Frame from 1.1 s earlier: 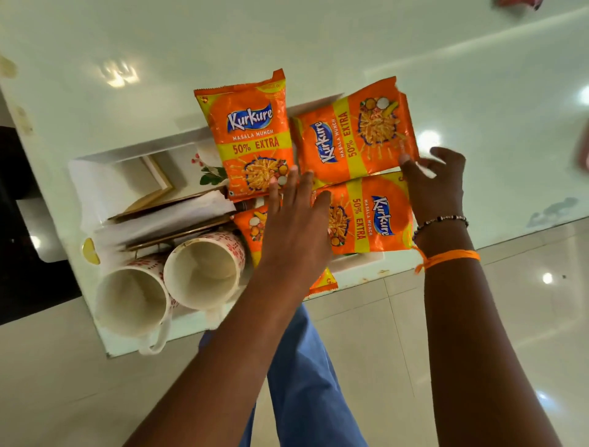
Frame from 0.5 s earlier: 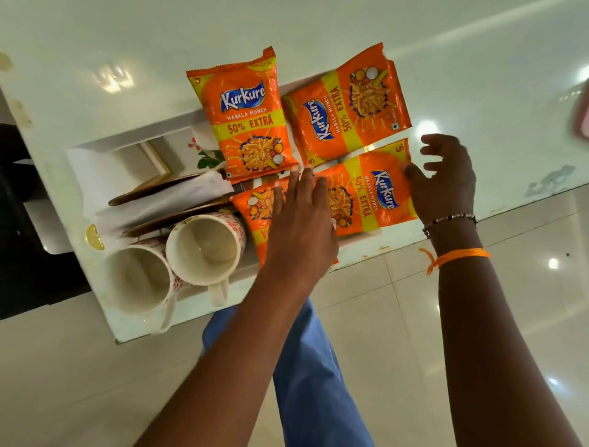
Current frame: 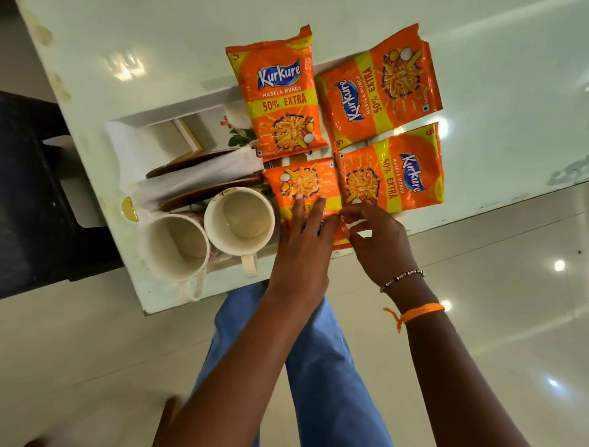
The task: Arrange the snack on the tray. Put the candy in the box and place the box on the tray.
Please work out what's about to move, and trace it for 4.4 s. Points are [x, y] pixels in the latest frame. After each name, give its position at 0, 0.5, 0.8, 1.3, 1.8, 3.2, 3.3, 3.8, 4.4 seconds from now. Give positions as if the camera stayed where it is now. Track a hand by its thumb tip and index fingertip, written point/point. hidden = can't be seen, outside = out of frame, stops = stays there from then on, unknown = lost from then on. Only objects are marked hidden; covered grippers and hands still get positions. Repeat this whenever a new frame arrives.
white serving tray: [262, 168] [262, 168] [262, 169] [264, 163] [348, 92] [392, 21] stops
orange Kurkure snack packet: [307, 203] [314, 208] [314, 208] [314, 208] [395, 145] [445, 61] stops
orange Kurkure snack packet: [379, 88] [379, 88] [379, 88] [381, 88] outside outside stops
orange Kurkure snack packet: [390, 173] [390, 173] [390, 173] [389, 169] [491, 102] [526, 21] stops
left hand: [314, 250]/[337, 205] [254, 316]/[258, 307] [177, 279]/[179, 272] [184, 272]/[172, 256] [247, 212]/[238, 195] [527, 177]/[542, 161] [564, 170]/[584, 157] outside outside
right hand: [352, 233]/[340, 212] [389, 225]/[407, 218] [383, 224]/[399, 206] [386, 219]/[396, 200] [466, 162]/[488, 139] outside outside outside outside

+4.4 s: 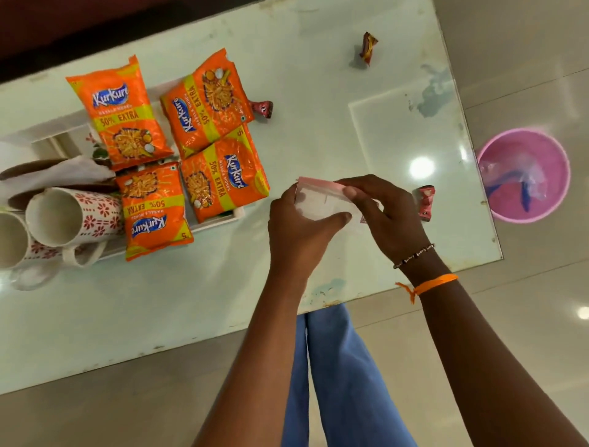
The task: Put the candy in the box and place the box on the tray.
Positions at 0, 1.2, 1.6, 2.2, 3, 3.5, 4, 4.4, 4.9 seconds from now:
clear plastic box: [327, 203] [343, 181] [328, 147] [295, 138] [288, 168] [300, 183] [295, 195] [316, 198] [322, 192]
pink box lid: [327, 185] [349, 210] [349, 210] [349, 210] [349, 210] [349, 210] [348, 196] [386, 156] [330, 172]
red wrapped candy: [425, 202] [337, 197] [335, 167] [317, 160] [313, 181] [320, 185] [306, 193] hidden hidden
brown and blue wrapped candy: [368, 48] [368, 48] [369, 37] [290, 147] [290, 164] [305, 179] [299, 190] [322, 196] hidden
red wrapped candy: [261, 109] [261, 109] [261, 109] [261, 109] [338, 99] [295, 191] [287, 199] [306, 204] hidden
left hand: [349, 207]/[304, 177] [349, 212]/[322, 156] [344, 173]/[302, 127] [320, 162]/[273, 121] [308, 196]/[266, 150] [318, 211]/[276, 164] [308, 215]/[260, 167] [321, 220]/[275, 174] [326, 203]/[293, 152]
right hand: [347, 184]/[333, 182] [350, 166]/[357, 145] [351, 79]/[354, 38] [323, 109]/[303, 105] [337, 105]/[341, 104] [365, 160]/[366, 153] [328, 196]/[352, 164] [404, 149]/[402, 158] [340, 211]/[335, 160]

